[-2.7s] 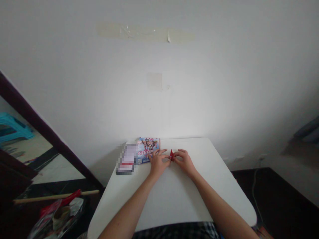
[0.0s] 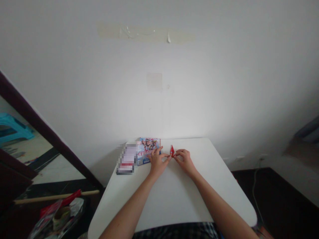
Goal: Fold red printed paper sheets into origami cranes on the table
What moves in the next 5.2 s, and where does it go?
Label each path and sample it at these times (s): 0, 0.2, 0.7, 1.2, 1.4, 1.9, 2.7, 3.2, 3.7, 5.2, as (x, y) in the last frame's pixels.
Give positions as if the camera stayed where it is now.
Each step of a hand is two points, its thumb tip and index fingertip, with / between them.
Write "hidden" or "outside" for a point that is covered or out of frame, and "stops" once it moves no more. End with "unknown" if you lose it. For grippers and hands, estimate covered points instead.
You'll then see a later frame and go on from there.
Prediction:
red printed paper origami crane: (172, 152) (172, 153) (172, 153) (173, 154) (173, 154) (173, 153) (173, 152) (172, 152) (171, 153) (169, 159)

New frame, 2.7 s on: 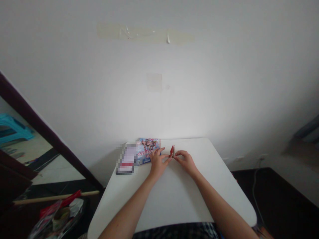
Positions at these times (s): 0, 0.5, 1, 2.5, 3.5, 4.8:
red printed paper origami crane: (172, 152) (172, 152) (171, 154) (169, 159) stops
right hand: (175, 156)/(175, 156) (175, 156)/(176, 156) (174, 158)/(175, 158) (173, 163)/(171, 159) stops

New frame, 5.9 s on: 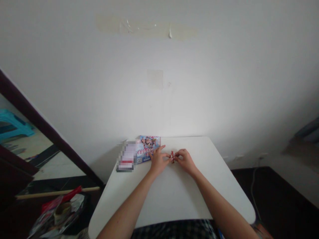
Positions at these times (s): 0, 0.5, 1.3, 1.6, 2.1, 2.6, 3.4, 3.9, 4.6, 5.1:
left hand: (171, 159)/(171, 158) (169, 156)/(170, 157) (170, 157)/(170, 157) (171, 158)/(171, 159) (170, 158)/(171, 159) (171, 159)/(171, 159) (171, 160)/(171, 158) (171, 160)/(172, 157) (172, 158)/(171, 151) (172, 159)/(172, 151)

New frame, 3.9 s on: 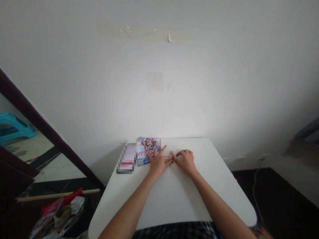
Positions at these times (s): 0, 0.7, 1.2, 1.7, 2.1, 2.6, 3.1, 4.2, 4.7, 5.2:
left hand: (172, 161)/(172, 159) (172, 160)/(171, 153) (172, 160)/(172, 152) (172, 159)/(172, 151) (172, 159)/(172, 154) (172, 159)/(171, 154) (171, 159)/(171, 157) stops

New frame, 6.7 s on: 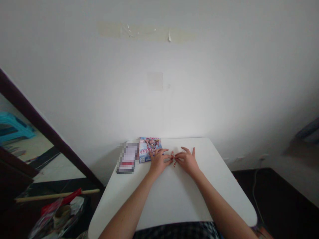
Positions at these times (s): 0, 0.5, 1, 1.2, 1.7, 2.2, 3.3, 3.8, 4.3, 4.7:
right hand: (177, 159)/(174, 159) (176, 162)/(173, 161) (176, 159)/(174, 159) (176, 159)/(174, 158) (176, 161)/(173, 160) (176, 160)/(176, 160) (176, 160)/(174, 154) (178, 156)/(177, 151) (179, 155)/(178, 154) (177, 157)/(177, 157)

